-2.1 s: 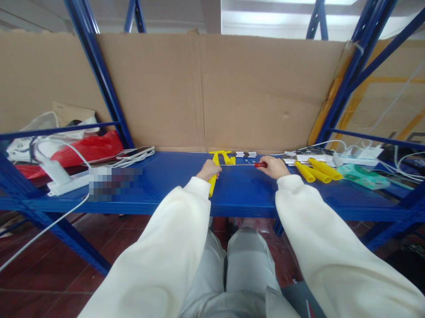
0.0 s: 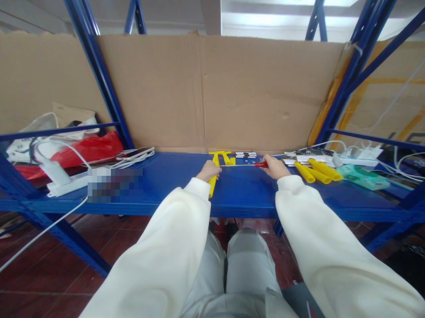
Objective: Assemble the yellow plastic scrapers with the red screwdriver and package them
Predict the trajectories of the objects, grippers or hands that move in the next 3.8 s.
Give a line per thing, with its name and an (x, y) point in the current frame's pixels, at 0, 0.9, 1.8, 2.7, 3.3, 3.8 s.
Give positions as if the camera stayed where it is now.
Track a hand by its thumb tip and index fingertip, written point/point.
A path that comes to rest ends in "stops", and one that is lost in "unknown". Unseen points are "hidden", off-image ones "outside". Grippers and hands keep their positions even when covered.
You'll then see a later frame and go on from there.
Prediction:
yellow plastic scraper: (214, 178) (214, 179) (214, 179) (214, 177) (216, 169) (221, 168)
left hand: (221, 173)/(222, 170) (221, 173)/(222, 170) (221, 173)/(222, 170) (222, 172)/(221, 169) (220, 160)/(219, 148) (223, 168)/(233, 159)

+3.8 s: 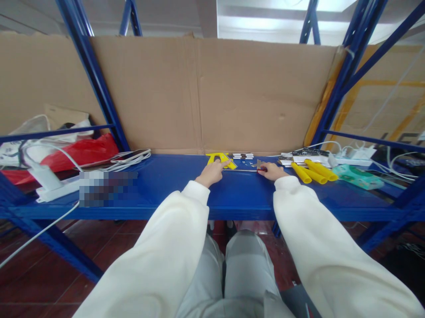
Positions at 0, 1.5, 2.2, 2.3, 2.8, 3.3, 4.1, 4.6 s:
right hand: (258, 170)/(257, 168) (245, 164)/(240, 165) (239, 164)/(241, 166) (235, 163)/(237, 166) (229, 166)/(231, 169) (230, 167)/(231, 170) (229, 166)/(231, 167) (230, 166)/(232, 166)

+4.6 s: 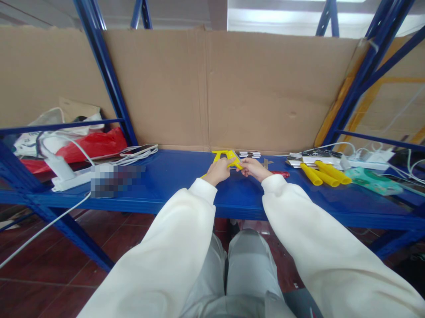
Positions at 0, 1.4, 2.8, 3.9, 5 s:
yellow plastic scraper: (224, 168) hidden (229, 173) (232, 174) (224, 166)
right hand: (236, 164)/(239, 164) (263, 163)/(258, 162) unknown

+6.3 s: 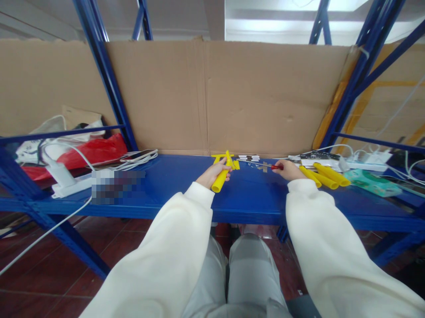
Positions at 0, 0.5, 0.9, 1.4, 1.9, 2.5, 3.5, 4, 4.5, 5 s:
right hand: (271, 170)/(273, 168) (269, 169)/(271, 167) (267, 169)/(270, 167) (267, 169)/(269, 167) (265, 170)/(265, 170) (264, 171)/(268, 171) (263, 169)/(266, 169) (267, 165)/(266, 165) (268, 164)/(267, 163) (264, 167)/(264, 166)

